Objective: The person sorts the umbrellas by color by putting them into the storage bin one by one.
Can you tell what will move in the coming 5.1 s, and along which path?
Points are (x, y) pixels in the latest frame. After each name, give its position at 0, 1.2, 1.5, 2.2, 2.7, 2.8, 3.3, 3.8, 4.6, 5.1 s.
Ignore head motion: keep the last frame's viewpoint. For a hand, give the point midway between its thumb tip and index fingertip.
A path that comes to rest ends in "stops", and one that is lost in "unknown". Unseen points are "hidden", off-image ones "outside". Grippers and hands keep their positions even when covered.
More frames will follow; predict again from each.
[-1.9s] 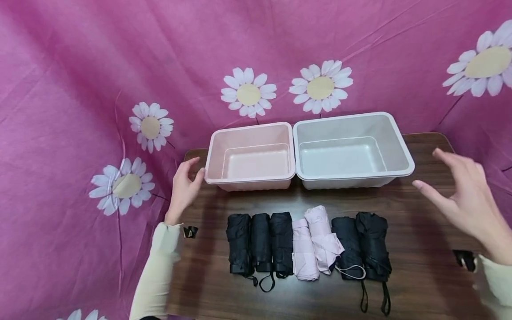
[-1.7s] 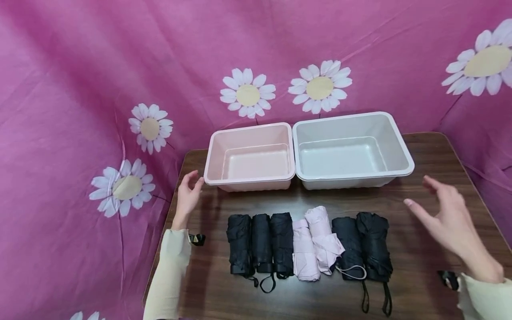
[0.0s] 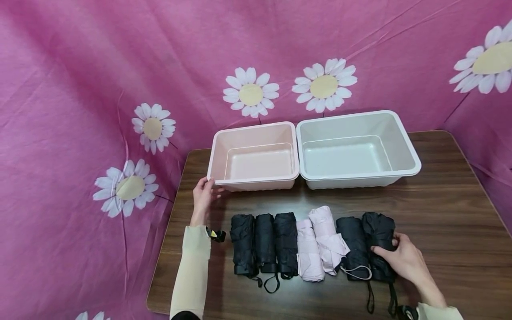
black folded umbrella: (381, 246) (397, 217) (403, 207) (379, 171) (348, 150) (342, 148) (320, 142) (306, 142) (286, 145) (285, 145)

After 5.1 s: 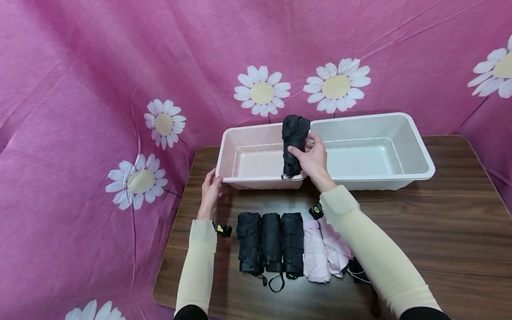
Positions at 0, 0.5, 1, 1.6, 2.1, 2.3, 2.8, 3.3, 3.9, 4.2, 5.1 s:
black folded umbrella: (294, 145) (292, 145) (277, 160) stops
black folded umbrella: (357, 271) (357, 271) (357, 271) (357, 271) (357, 271) (357, 271) (357, 271) (357, 271) (376, 247) (378, 248) (385, 245)
right hand: (304, 139) (308, 138) (324, 135) (354, 129) (399, 144) (407, 157) (393, 203) (379, 233) (373, 240) (373, 243) (382, 237)

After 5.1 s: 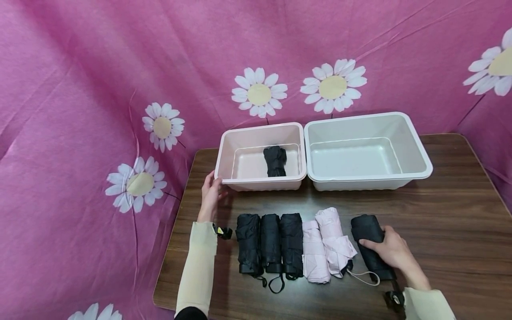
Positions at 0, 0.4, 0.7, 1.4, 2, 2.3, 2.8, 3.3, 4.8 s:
black folded umbrella: (372, 247) (374, 243) (374, 235) (373, 220) (362, 201) (353, 190) (334, 172) (322, 162) (298, 149)
right hand: (380, 236) (384, 232) (385, 226) (383, 210) (376, 195) (368, 186) (346, 169) (333, 159) (310, 144)

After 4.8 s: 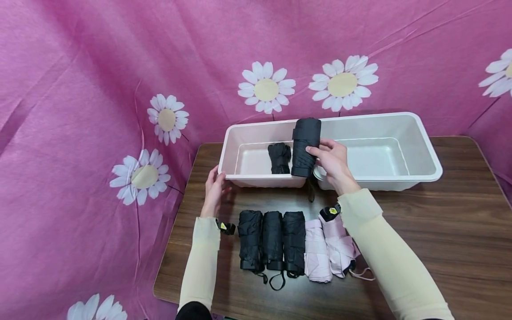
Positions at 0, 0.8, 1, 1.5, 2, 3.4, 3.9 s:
black folded umbrella: (305, 147) (302, 144) (294, 159) stops
right hand: (318, 143) (317, 138) (319, 140) (337, 136) (349, 132) (369, 201) (348, 235)

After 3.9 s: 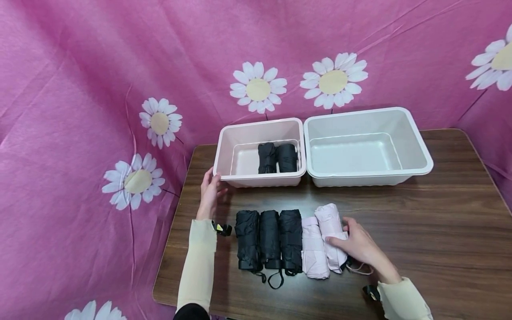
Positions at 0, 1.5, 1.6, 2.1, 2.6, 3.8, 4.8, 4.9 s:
light pink folded umbrella: (333, 236) (339, 231) (340, 230) (344, 220) (350, 211) (365, 179) (378, 149) (377, 147)
right hand: (343, 230) (350, 233) (350, 232) (352, 221) (359, 210) (373, 183) (385, 152) (384, 151)

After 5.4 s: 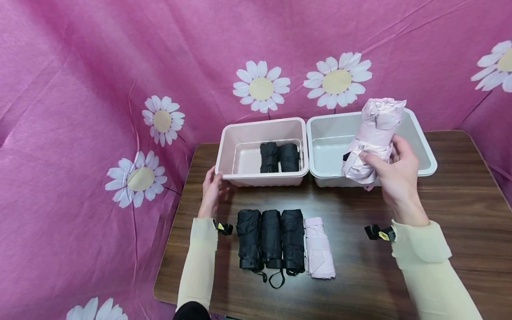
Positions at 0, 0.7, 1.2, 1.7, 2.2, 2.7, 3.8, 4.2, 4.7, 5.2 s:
light pink folded umbrella: (373, 141) (356, 136) (348, 135) (345, 137) (337, 155) stops
right hand: (378, 143) (365, 135) (358, 134) (356, 133) (355, 142) (359, 142) (370, 165) (343, 193) (327, 225) (326, 240)

